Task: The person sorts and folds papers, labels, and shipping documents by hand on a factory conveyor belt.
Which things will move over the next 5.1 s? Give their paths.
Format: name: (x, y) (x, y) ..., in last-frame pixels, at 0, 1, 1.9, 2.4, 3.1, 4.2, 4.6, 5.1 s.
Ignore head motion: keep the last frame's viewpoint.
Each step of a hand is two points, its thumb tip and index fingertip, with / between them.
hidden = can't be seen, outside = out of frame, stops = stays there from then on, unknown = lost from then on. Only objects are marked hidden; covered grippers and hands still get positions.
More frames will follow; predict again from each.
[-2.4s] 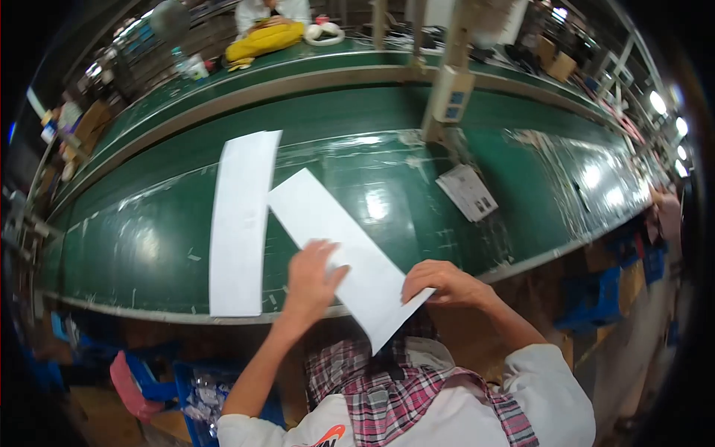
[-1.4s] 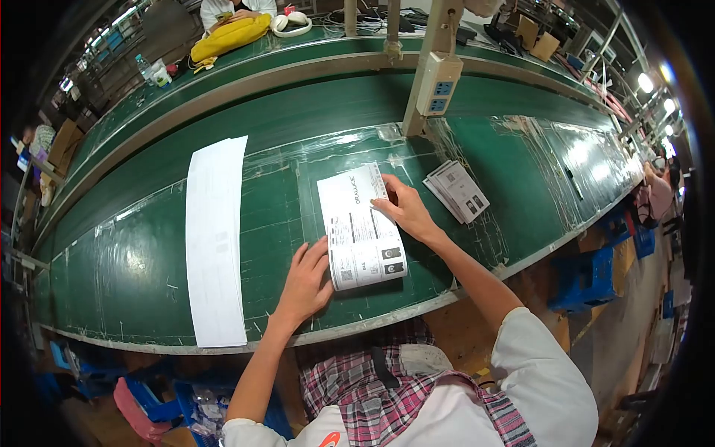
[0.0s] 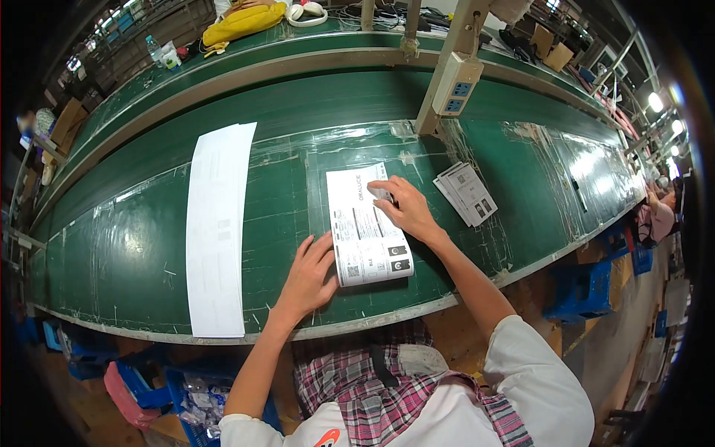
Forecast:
left hand: (336, 275)/(339, 250) (364, 268)/(366, 240) (368, 267)/(365, 236) (369, 269)/(366, 238) (370, 265)/(367, 234) (372, 272)/(367, 237) (372, 273)/(368, 237) (375, 290)/(405, 283)

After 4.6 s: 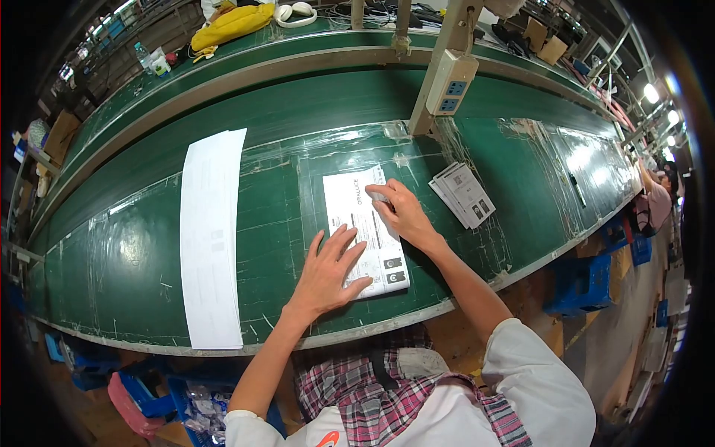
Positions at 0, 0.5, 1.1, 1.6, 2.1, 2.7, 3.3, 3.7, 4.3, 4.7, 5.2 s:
white printed instruction sheet: (364, 232) (366, 235) (366, 239) (366, 240) (367, 239) (364, 235) (365, 236) (364, 236) (363, 235) (368, 235) (383, 234)
left hand: (369, 281)/(363, 245) (372, 298)/(402, 290) (371, 301)/(398, 286) (330, 326)/(339, 304) (361, 317)/(367, 294) (356, 287)/(373, 277) (355, 285)/(371, 277) (358, 285)/(371, 276) (355, 250)/(358, 231) (338, 192)/(334, 169) (346, 193)/(339, 186)
right hand: (376, 204)/(370, 189) (378, 203)/(370, 189) (378, 242)/(369, 219) (380, 251)/(366, 235) (379, 250)/(367, 236) (371, 176)/(366, 163) (367, 180)/(361, 167) (363, 187)/(361, 168) (368, 181)/(364, 158) (390, 206)/(390, 186) (390, 191)/(396, 176)

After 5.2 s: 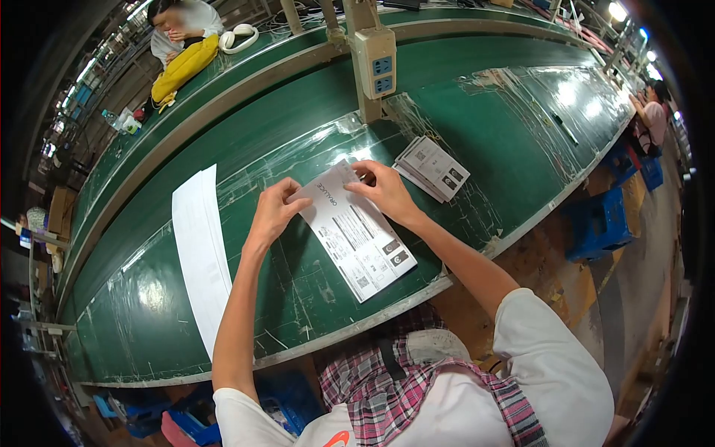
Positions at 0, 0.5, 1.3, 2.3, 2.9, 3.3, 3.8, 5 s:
white printed instruction sheet: (354, 230) (345, 231) (357, 265) (356, 274) (354, 280) stops
left hand: (308, 201)/(302, 197) (301, 205)/(300, 198) (358, 283)/(352, 256) (357, 290)/(348, 268) (346, 293)/(324, 267) (344, 295)/(338, 275) (343, 301)/(339, 284) (363, 302)/(348, 279)
right hand: (348, 188)/(353, 170) (348, 190)/(347, 186) (367, 220)/(363, 212) (365, 252)/(354, 250) (368, 268)/(355, 264) (369, 274)/(358, 268) (370, 276)/(357, 270) (347, 258)/(327, 248)

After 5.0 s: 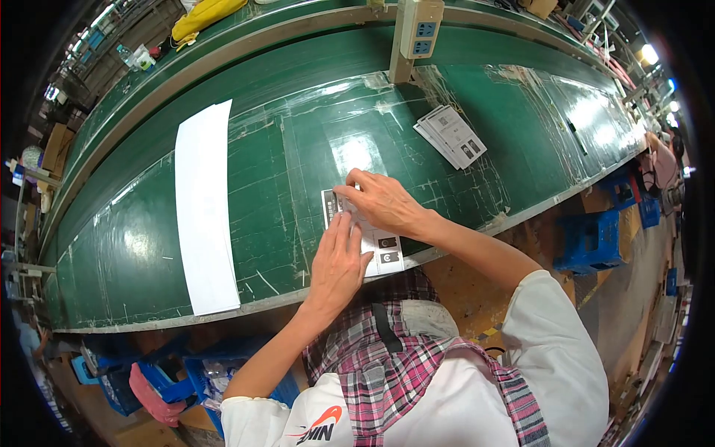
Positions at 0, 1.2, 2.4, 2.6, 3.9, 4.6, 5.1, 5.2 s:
white printed instruction sheet: (362, 230) (363, 233) (351, 217) (348, 215) (324, 178) stops
left hand: (368, 253)/(357, 226) (332, 206)/(316, 182) (307, 190)/(308, 185) (306, 188)/(306, 182) (309, 194)/(312, 186) (303, 186)/(306, 179) stops
right hand: (358, 205)/(341, 190) (336, 195)/(337, 189) (357, 177)/(352, 169) (352, 171)/(347, 167) (349, 160)/(342, 163) (348, 165)/(342, 172) (346, 163)/(340, 166) (346, 164)/(339, 166)

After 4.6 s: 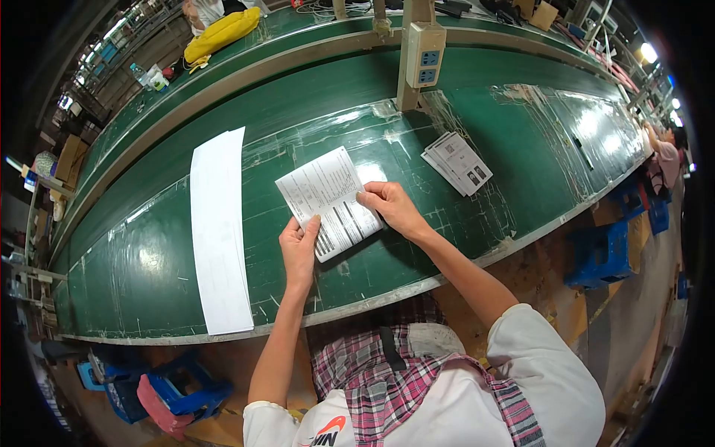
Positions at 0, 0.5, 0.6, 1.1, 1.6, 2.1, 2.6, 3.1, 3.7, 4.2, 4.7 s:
white printed instruction sheet: (332, 205) (334, 205) (335, 205) (338, 210) (347, 229) (351, 240) (349, 236) (355, 240) (355, 239) (348, 226) (348, 215)
left hand: (315, 216)/(317, 209) (316, 213)/(320, 207) (317, 213)/(321, 207) (318, 217)/(322, 208) (312, 226)/(327, 217) (343, 236)/(342, 224) (344, 234)/(338, 225) (341, 229)/(342, 225) (341, 221)/(343, 224) (323, 216)/(326, 220) (336, 226)/(334, 210)
right hand: (358, 196)/(352, 202) (356, 195)/(350, 197) (355, 195)/(349, 197) (361, 201)/(351, 199) (375, 209)/(363, 214) (366, 203)/(349, 204) (367, 206)/(356, 199) (365, 208)/(358, 202) (347, 201)/(348, 204) (353, 193)/(352, 197) (360, 187)/(365, 184)

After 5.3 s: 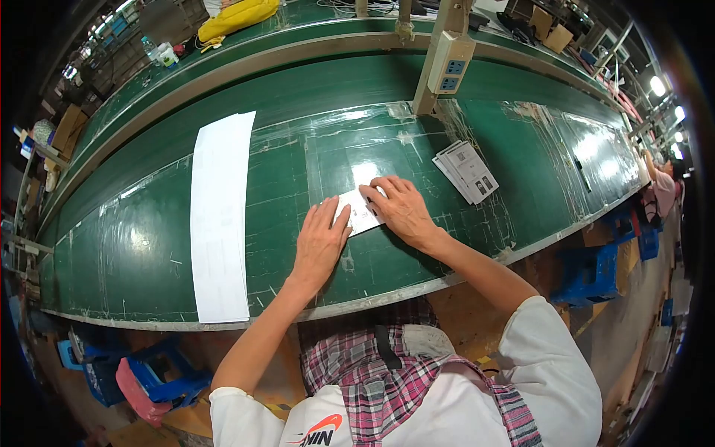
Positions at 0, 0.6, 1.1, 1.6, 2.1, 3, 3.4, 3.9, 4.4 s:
white printed instruction sheet: (355, 211) (361, 207) (364, 210) (368, 210) (354, 210) (356, 216) (449, 176) (461, 168) (457, 174)
left hand: (347, 229)/(347, 206) (340, 239)/(342, 213) (346, 240)/(349, 215) (347, 241)/(349, 215) (335, 238)/(335, 216) (344, 197)/(338, 191) (359, 181)/(362, 178) (280, 210)/(286, 204) (236, 330)/(222, 301)
right hand: (372, 206)/(363, 189) (377, 213)/(385, 175) (395, 257)/(383, 218) (411, 255)/(406, 222) (372, 216)/(359, 187) (362, 215)/(362, 197) (468, 171)/(461, 165) (480, 172)/(484, 159) (473, 155)/(473, 135)

